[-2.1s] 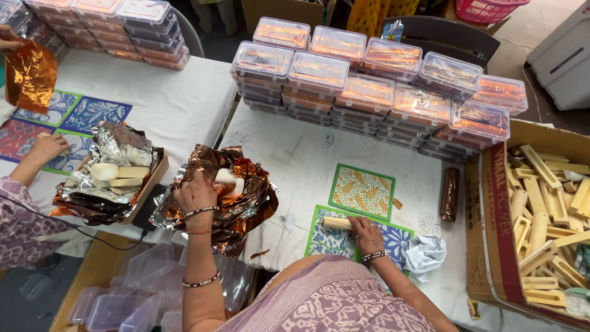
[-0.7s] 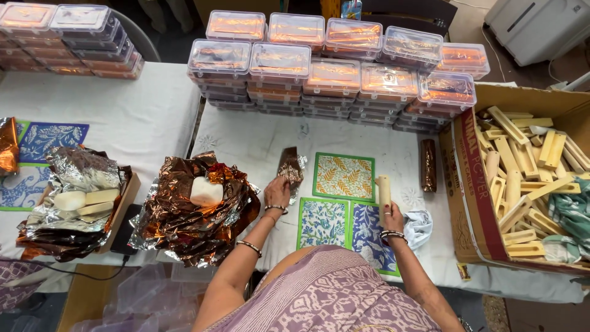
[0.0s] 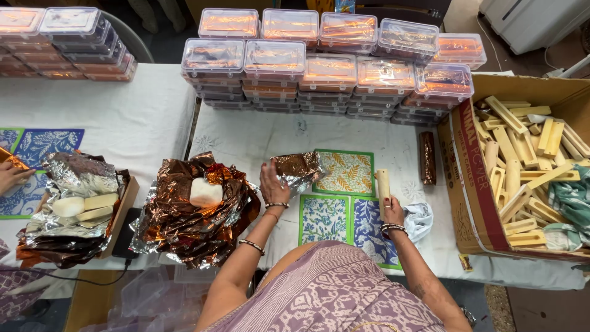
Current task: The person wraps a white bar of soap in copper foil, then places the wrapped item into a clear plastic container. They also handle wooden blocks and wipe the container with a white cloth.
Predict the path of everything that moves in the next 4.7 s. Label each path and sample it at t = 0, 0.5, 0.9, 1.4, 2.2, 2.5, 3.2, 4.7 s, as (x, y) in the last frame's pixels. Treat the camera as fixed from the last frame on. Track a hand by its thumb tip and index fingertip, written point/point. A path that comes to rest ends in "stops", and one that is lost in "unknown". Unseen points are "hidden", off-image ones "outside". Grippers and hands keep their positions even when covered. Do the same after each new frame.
pale wooden block: (383, 190) (382, 190) (383, 189) (335, 200) (348, 183) (356, 186) (332, 198) hidden
copper and silver foil sheet: (297, 170) (300, 176) (318, 155) (341, 190) (345, 188) (346, 188) (339, 170) (336, 171)
left hand: (284, 182)/(272, 160) (303, 198)/(297, 192) (311, 177)/(311, 172) (326, 228)/(326, 206) (327, 227)/(327, 208) (327, 225)/(328, 208) (325, 215)/(324, 213) (319, 188)/(325, 180)
right hand: (386, 197)/(387, 194) (385, 196)/(386, 193) (386, 195)/(386, 192) (350, 207)/(348, 195) (357, 191)/(358, 183) (365, 196)/(366, 188) (342, 202)/(338, 192) (346, 195)/(341, 188)

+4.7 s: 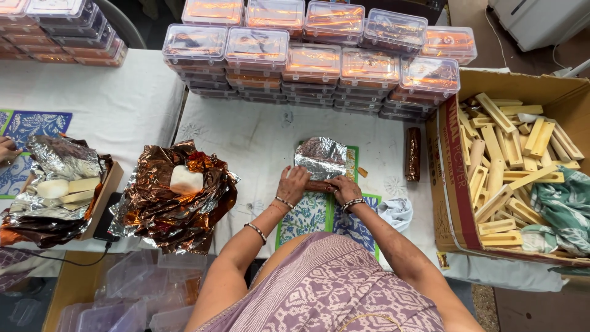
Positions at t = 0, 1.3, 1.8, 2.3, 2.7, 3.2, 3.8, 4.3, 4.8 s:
left hand: (302, 180)/(309, 172) (306, 184)/(313, 175) (304, 181)/(310, 173) (304, 182)/(312, 174) (309, 180)/(312, 177) (307, 182)/(313, 178) (306, 184)/(313, 176) (307, 199)/(312, 182) (306, 186)/(313, 178)
right hand: (330, 188)/(325, 181) (330, 187)/(325, 177) (331, 179)/(324, 171) (327, 182)/(326, 173) (330, 182)/(328, 173) (333, 183)/(328, 174) (332, 188)/(323, 176) (331, 200)/(322, 186) (330, 189)/(323, 176)

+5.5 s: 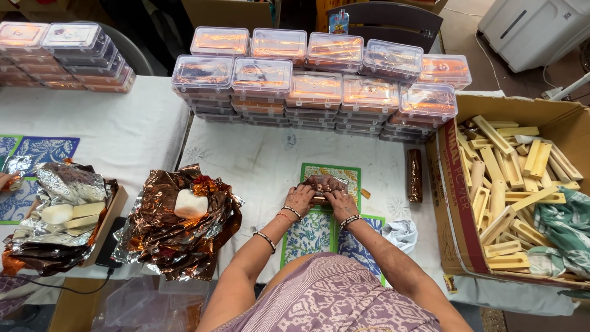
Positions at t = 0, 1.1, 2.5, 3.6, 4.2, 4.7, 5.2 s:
copper and silver foil sheet: (323, 190) (321, 189) (320, 196) (324, 204) (339, 179) (330, 167) (336, 168)
left hand: (312, 205)/(314, 193) (310, 197)/(314, 193) (310, 203)/(313, 197) (315, 213)/(322, 191) (332, 180)/(335, 162) (319, 166)/(314, 155) (319, 174)/(317, 157)
right hand: (335, 205)/(325, 192) (336, 204)/(326, 191) (334, 203)/(327, 194) (338, 209)/(332, 197) (356, 191)/(334, 184) (346, 189)/(345, 168) (366, 172)/(360, 163)

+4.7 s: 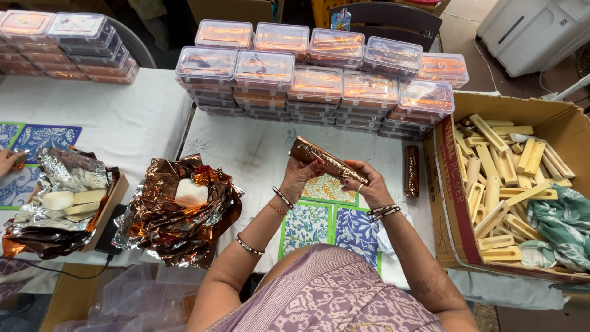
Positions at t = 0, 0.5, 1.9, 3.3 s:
copper and silver foil sheet: (329, 162) (335, 164) (393, 156) (391, 177)
left hand: (318, 161)/(314, 150) (319, 168)/(317, 152) (308, 203)/(306, 195) (288, 230)/(288, 227)
right hand: (345, 184)/(345, 164) (365, 168)/(359, 160) (398, 177)/(402, 172) (360, 201)/(362, 199)

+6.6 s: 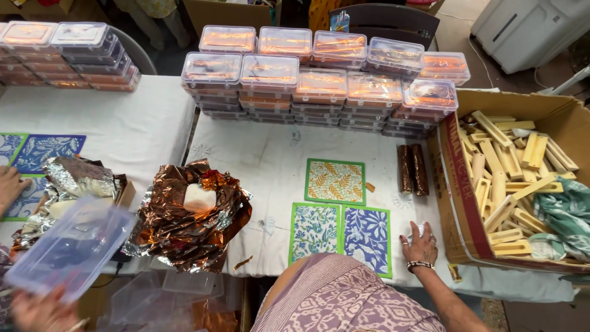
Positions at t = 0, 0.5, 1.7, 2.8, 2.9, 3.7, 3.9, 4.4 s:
white cloth: (417, 238) (371, 161) (368, 166) (379, 150) (377, 151) (390, 145) (349, 165) (384, 150)
clear plastic container: (72, 249) (331, 163) (337, 169) (356, 181) (354, 179) (350, 180) (364, 163) (349, 168)
left hand: (24, 306)/(21, 296) (301, 162)/(298, 158) (321, 173)/(312, 165) (348, 192)/(337, 174) (348, 189)/(340, 174) (336, 173)/(332, 164) (328, 163)/(327, 157) (321, 157)/(320, 152)
right hand: (401, 237)/(412, 221) (359, 175)/(368, 159) (366, 151)/(365, 140) (386, 146)/(385, 135) (377, 150)/(377, 138) (372, 159)/(379, 146) (335, 191)/(336, 171) (386, 147)/(377, 138)

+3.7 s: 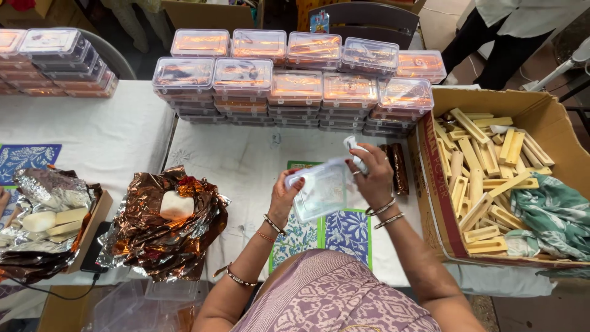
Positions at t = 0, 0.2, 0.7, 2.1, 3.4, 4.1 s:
white cloth: (356, 155) (314, 176) (353, 160) (330, 171) (354, 168) (369, 245)
clear plastic container: (321, 189) (335, 172) (320, 177) (325, 161) (322, 176) (323, 195)
left hand: (306, 182)/(304, 173) (299, 172)/(299, 165) (291, 167)/(291, 161) (312, 172)/(313, 166) (303, 172)/(316, 168) (308, 182)/(316, 177)
right hand: (341, 168)/(347, 155) (303, 202)/(303, 181) (355, 155)/(347, 146) (318, 191)/(325, 168) (360, 158)/(350, 144) (354, 186)/(352, 170)

